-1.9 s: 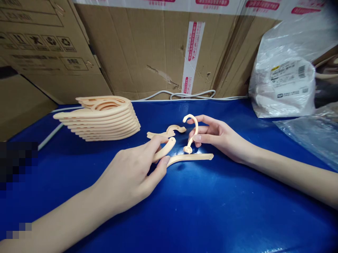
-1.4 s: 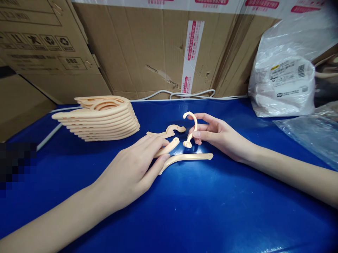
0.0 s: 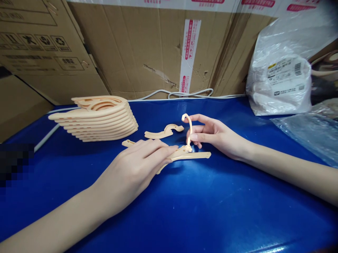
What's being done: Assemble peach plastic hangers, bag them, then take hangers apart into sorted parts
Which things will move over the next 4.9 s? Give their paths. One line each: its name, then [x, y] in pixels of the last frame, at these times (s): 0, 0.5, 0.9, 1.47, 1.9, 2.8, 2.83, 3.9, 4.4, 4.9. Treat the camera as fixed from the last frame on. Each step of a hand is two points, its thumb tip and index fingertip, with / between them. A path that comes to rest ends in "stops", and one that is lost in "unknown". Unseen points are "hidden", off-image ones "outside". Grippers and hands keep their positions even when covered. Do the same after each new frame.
peach plastic hanger hook: [191, 127] [194, 126] [192, 126] [191, 126] [192, 125] [195, 122] [195, 122] [193, 122] [192, 121] [191, 124]
left hand: [167, 160]/[176, 152] [162, 158]/[175, 149] [167, 160]/[177, 152] [166, 160]/[176, 150] [168, 160]/[176, 150] [166, 153]/[176, 142] [166, 153]/[176, 142] [170, 158]/[179, 149] [169, 154]/[175, 146] [169, 156]/[179, 150]
right hand: [188, 137]/[182, 123] [187, 135]/[184, 120] [187, 135]/[178, 120] [186, 135]/[177, 120] [187, 135]/[178, 118] [189, 130]/[186, 114] [189, 130]/[186, 114] [186, 133]/[184, 117] [187, 132]/[181, 111] [188, 134]/[181, 115]

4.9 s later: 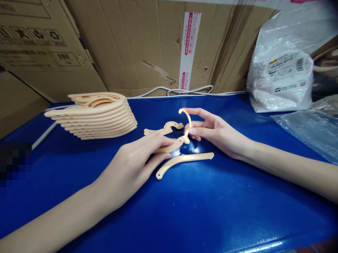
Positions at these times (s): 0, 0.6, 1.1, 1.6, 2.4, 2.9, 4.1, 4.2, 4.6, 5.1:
peach plastic hanger hook: [190, 121] [193, 120] [193, 119] [193, 120] [191, 122] [196, 119] [188, 130] [189, 129] [188, 129] [186, 128]
curved peach hanger arm: [159, 150] [154, 149] [154, 150] [154, 151] [153, 151] [150, 151] [141, 158] [141, 159] [137, 165] [137, 167]
curved peach hanger arm: [183, 158] [183, 158] [183, 158] [183, 158] [183, 158] [183, 158] [184, 158] [185, 156] [186, 150] [187, 150]
left hand: [169, 153]/[178, 147] [166, 153]/[175, 146] [164, 155]/[177, 146] [165, 154]/[177, 147] [164, 154]/[176, 147] [164, 153]/[175, 143] [168, 154]/[169, 156] stops
right hand: [187, 131]/[180, 111] [187, 130]/[182, 112] [187, 130]/[182, 109] [188, 131]/[181, 111] [187, 133]/[179, 113] [187, 131]/[185, 112] [183, 166]/[181, 159] [184, 161]/[181, 159] [184, 155]/[178, 153] [185, 152]/[181, 155]

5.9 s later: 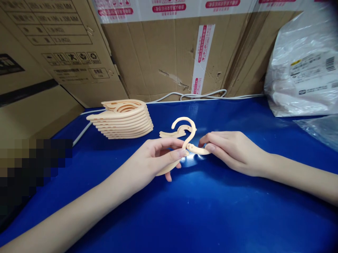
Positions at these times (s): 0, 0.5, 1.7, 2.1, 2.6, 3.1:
curved peach hanger arm: [161, 171] [160, 175] [162, 171] [171, 164] [171, 162] [159, 164]
curved peach hanger arm: [209, 150] [213, 153] [215, 152] [215, 151] [213, 152] [215, 149]
left hand: [191, 152]/[192, 156] [193, 154]/[194, 157] [197, 153]/[198, 156] [203, 152]/[196, 157] [196, 151]/[193, 156] [190, 158]/[183, 168]
right hand: [206, 147]/[203, 151] [204, 158]/[210, 159] [204, 158]/[214, 155] [204, 157]/[216, 157] [204, 155]/[215, 160] [202, 160]/[213, 154]

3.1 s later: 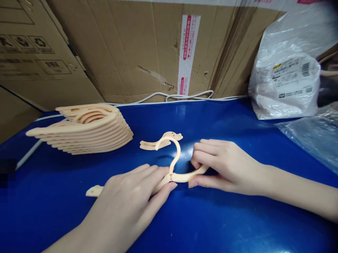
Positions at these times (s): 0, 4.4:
peach plastic hanger hook: [177, 146] [175, 156]
curved peach hanger arm: [135, 193] [145, 191]

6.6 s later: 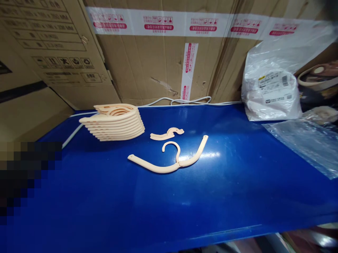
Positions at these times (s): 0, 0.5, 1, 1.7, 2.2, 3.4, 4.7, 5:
peach plastic hanger hook: [177, 147] [177, 147] [184, 152] [190, 153] [190, 152] [190, 141] [194, 133] [192, 133]
curved peach hanger arm: [153, 168] [153, 168] [163, 170] [174, 169] [179, 168] [194, 158] [199, 155] [198, 155]
curved peach hanger arm: [198, 155] [198, 155] [201, 156] [197, 152] [194, 150] [196, 139] [195, 130] [196, 130]
small peach hooked clip piece: [168, 135] [168, 135] [168, 135] [168, 135] [168, 135] [165, 135] [164, 141] [164, 141]

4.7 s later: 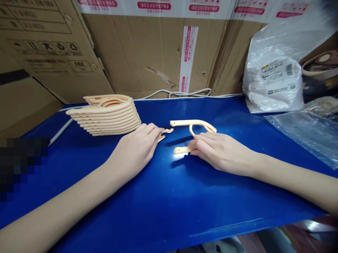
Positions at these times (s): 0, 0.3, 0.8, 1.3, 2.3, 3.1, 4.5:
peach plastic hanger hook: [192, 126] [191, 127] [193, 121] [192, 123] [190, 124] [190, 126] [187, 131]
curved peach hanger arm: [194, 122] [195, 122] [197, 116] [197, 116] [196, 118] [195, 120] [190, 127]
small peach hooked clip piece: [161, 135] [161, 134] [169, 130] [163, 137] [160, 138] stops
left hand: [159, 136]/[163, 134] [156, 132]/[163, 131] [170, 130]/[164, 141] [169, 142]/[164, 155] [171, 152]/[166, 150] [171, 153]/[164, 153] [175, 155]/[163, 158]
right hand: [191, 152]/[193, 154] [191, 152]/[191, 152] [186, 149]/[181, 140] [186, 151]/[179, 144] [185, 152]/[189, 150] [185, 153]/[187, 150] [185, 157]/[190, 159]

